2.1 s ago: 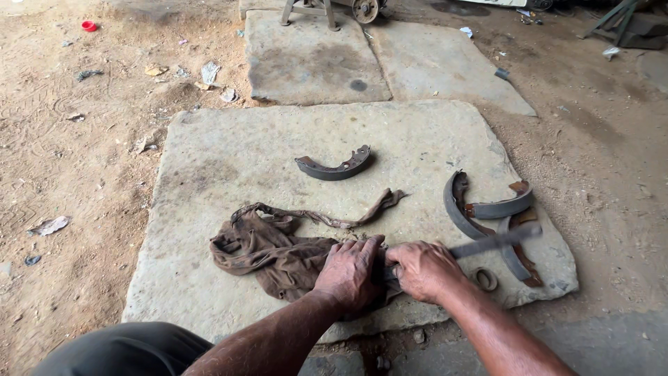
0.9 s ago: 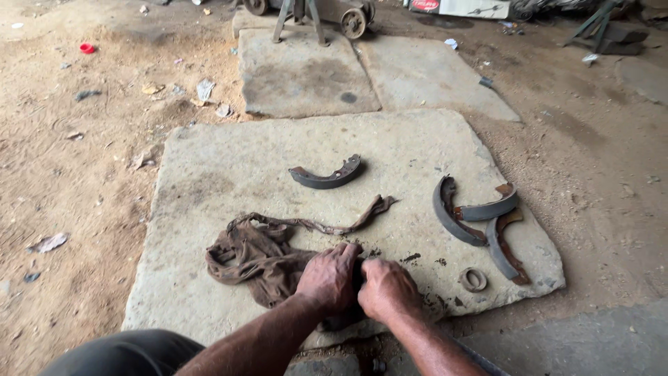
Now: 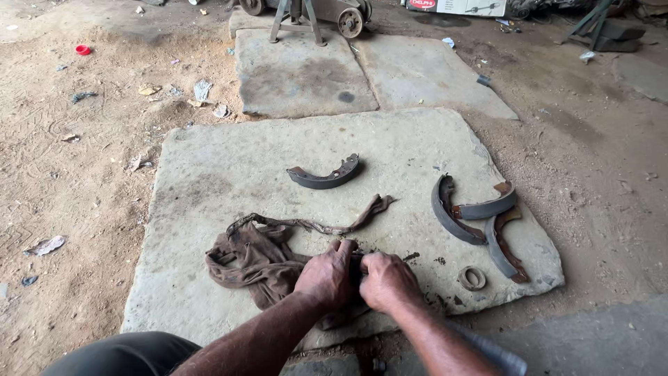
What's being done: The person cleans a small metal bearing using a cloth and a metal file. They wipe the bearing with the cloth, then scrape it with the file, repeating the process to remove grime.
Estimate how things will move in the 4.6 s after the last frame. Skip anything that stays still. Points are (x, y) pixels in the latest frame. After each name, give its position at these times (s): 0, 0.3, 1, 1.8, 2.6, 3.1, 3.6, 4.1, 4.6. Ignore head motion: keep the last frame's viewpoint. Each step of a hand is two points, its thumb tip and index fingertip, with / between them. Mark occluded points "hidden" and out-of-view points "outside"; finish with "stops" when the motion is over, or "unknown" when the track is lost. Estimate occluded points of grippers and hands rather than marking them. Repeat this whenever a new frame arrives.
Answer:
brown cloth rag: (263, 265) (263, 264) (263, 263) (259, 266) (259, 267) (289, 246) (274, 232) (272, 228) (255, 197)
long flat metal file: (447, 325) (457, 293) (457, 312) (429, 332) (369, 294) (434, 311) (427, 298) (428, 281) (427, 281)
left hand: (356, 282)/(350, 245) (355, 297)/(366, 249) (354, 298)/(357, 262) (354, 294)/(346, 265) (354, 287)/(342, 262) (314, 208)/(283, 168) (328, 273)/(310, 269) (297, 252)/(293, 242) (190, 115)/(194, 118)
right hand: (375, 283)/(364, 269) (376, 286)/(373, 278) (379, 293)/(375, 289) (367, 290)/(364, 286) (365, 290)/(364, 292) (414, 265)/(414, 265) (412, 273)/(420, 266) (417, 268)/(420, 266) (417, 268)/(419, 269)

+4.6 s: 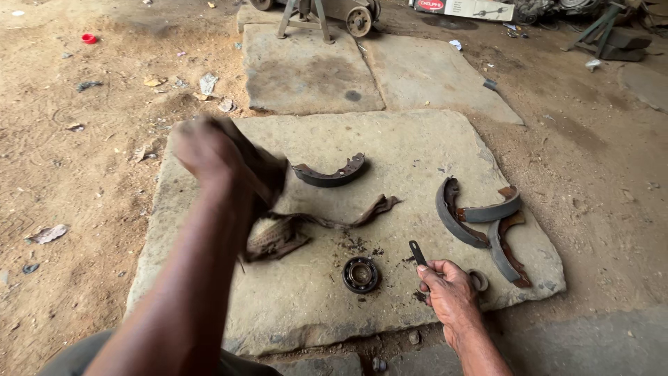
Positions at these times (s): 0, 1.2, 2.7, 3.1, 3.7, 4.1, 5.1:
brown cloth rag: (263, 193) (278, 237) (276, 244) (272, 251) (271, 256) (271, 254) (266, 280)
long flat metal file: (430, 282) (421, 285) (393, 285) (378, 281) (377, 280) (380, 274) (403, 327)
left hand: (201, 109)/(205, 111) (349, 307)/(376, 261) (369, 266)/(344, 260) (353, 279)/(358, 270) (363, 272)/(341, 250) (364, 269)/(345, 253) (350, 282)/(336, 263)
right hand: (420, 269)/(422, 270) (397, 284)/(414, 272) (388, 296)/(394, 277) (377, 295)/(384, 277) (376, 286)/(383, 273) (379, 288)/(383, 277) (361, 276)/(370, 268)

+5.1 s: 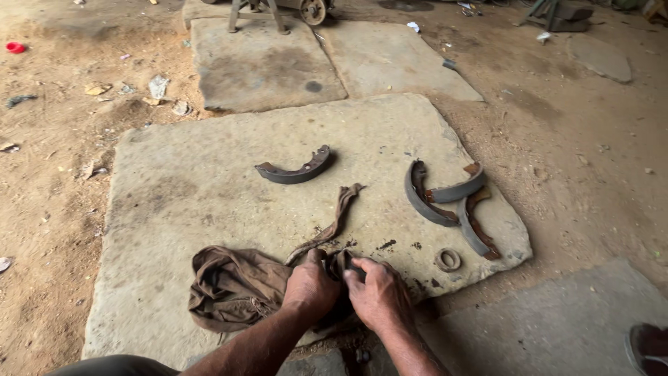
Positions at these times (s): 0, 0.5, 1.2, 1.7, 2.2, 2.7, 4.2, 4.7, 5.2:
brown cloth rag: (248, 287) (224, 284) (242, 287) (246, 288) (243, 287) (245, 287) (254, 292) (259, 292) (304, 278)
long flat metal file: (394, 315) (409, 342) (424, 336) (426, 315) (433, 290) (431, 295) (488, 315) (452, 328) (418, 327)
dark round ball bearing: (336, 265) (325, 264) (338, 268) (338, 268) (337, 266) (337, 266) (351, 267) stops
left hand: (337, 278)/(320, 260) (310, 288)/(324, 269) (343, 282)/(327, 247) (339, 277)/(333, 246) (336, 284)/(334, 249) (336, 285)/(333, 251) (360, 281)/(335, 244) (350, 279)/(322, 231) (319, 248)/(316, 230)
right hand: (347, 271)/(355, 261) (340, 276)/(345, 264) (353, 276)/(360, 266) (349, 273)/(354, 264) (347, 284)/(346, 270) (352, 280)/(345, 266) (393, 285)/(400, 285) (368, 306)/(370, 288) (332, 285)/(339, 274)

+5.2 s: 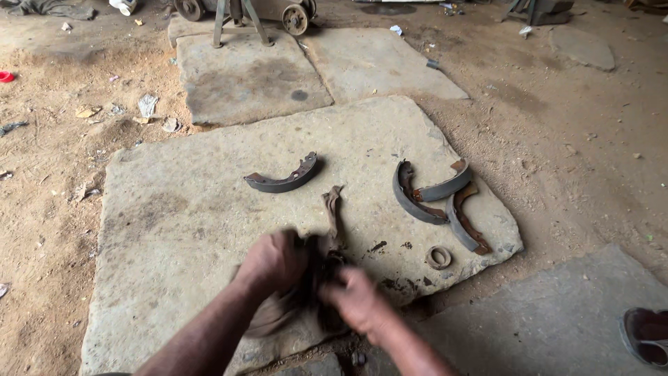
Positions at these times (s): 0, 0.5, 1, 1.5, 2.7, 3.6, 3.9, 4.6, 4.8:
brown cloth rag: (292, 282) (325, 230) (275, 180) (230, 170) (208, 212) stops
long flat metal file: (405, 322) (362, 323) (386, 297) (438, 247) (395, 260) (425, 300) (423, 295) stops
small metal ring: (438, 257) (438, 257) (438, 257) (438, 257) (438, 257) (343, 258) stops
left hand: (306, 251)/(302, 234) (330, 220)/(316, 213) (281, 168)/(270, 155) (239, 190)/(216, 156) (316, 273)/(317, 243) (353, 276)/(336, 250) stops
right hand: (319, 287)/(327, 276) (337, 248)/(324, 247) (348, 237)/(348, 216) (416, 254)/(429, 242) (359, 265)/(382, 228) (375, 286)/(376, 264) (375, 274)/(378, 259) (367, 267)/(370, 255) (368, 271)/(368, 252)

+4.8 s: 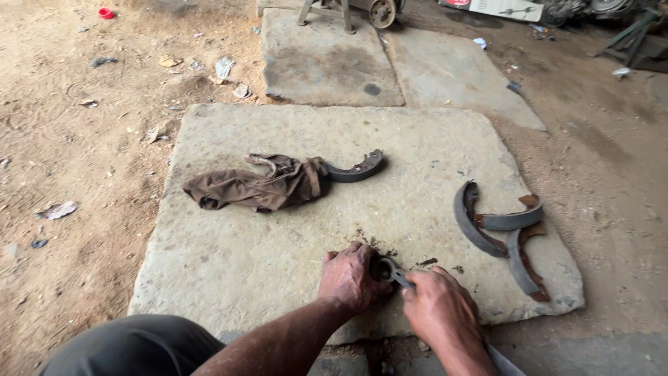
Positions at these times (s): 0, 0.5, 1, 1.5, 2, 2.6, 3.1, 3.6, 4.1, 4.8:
long flat metal file: (464, 329) (477, 338) (484, 336) (490, 340) (480, 334) (485, 337) (481, 334) (478, 324) (486, 322) (492, 337)

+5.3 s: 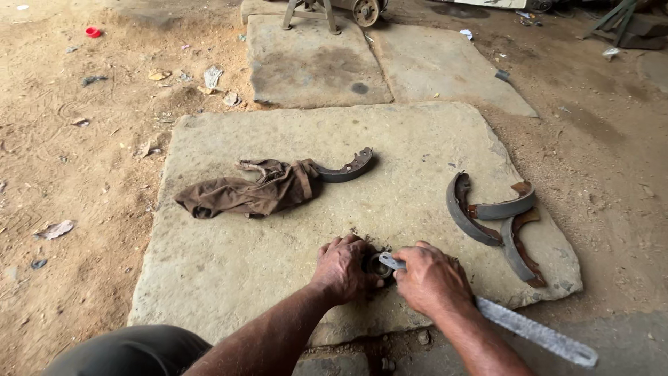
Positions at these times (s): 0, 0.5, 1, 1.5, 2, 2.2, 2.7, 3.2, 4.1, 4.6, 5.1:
long flat metal file: (487, 309) (503, 317) (484, 301) (491, 305) (479, 308) (482, 315) (477, 285) (488, 287) (511, 299) (514, 299) (501, 300)
small metal ring: (379, 264) (380, 265) (377, 264) (379, 264) (375, 263) (374, 263) (389, 246) (407, 225) (413, 239) (415, 236) (406, 237)
left hand: (385, 284)/(370, 248) (383, 284)/(368, 243) (381, 283)/(370, 244) (380, 286)/(369, 250) (380, 286)/(369, 252) (380, 286)/(367, 247) (391, 266)/(381, 235) (401, 232)/(404, 219) (409, 243)/(411, 232) (410, 242)/(415, 233) (398, 235)/(410, 233)
right hand: (401, 276)/(398, 262) (425, 281)/(422, 266) (393, 271)/(397, 260) (400, 272)/(400, 260) (393, 273)/(394, 262) (395, 278)/(396, 266) (426, 254)/(434, 235) (445, 247)/(443, 241) (438, 247)/(433, 245) (447, 248)/(446, 247) (435, 244)/(433, 246)

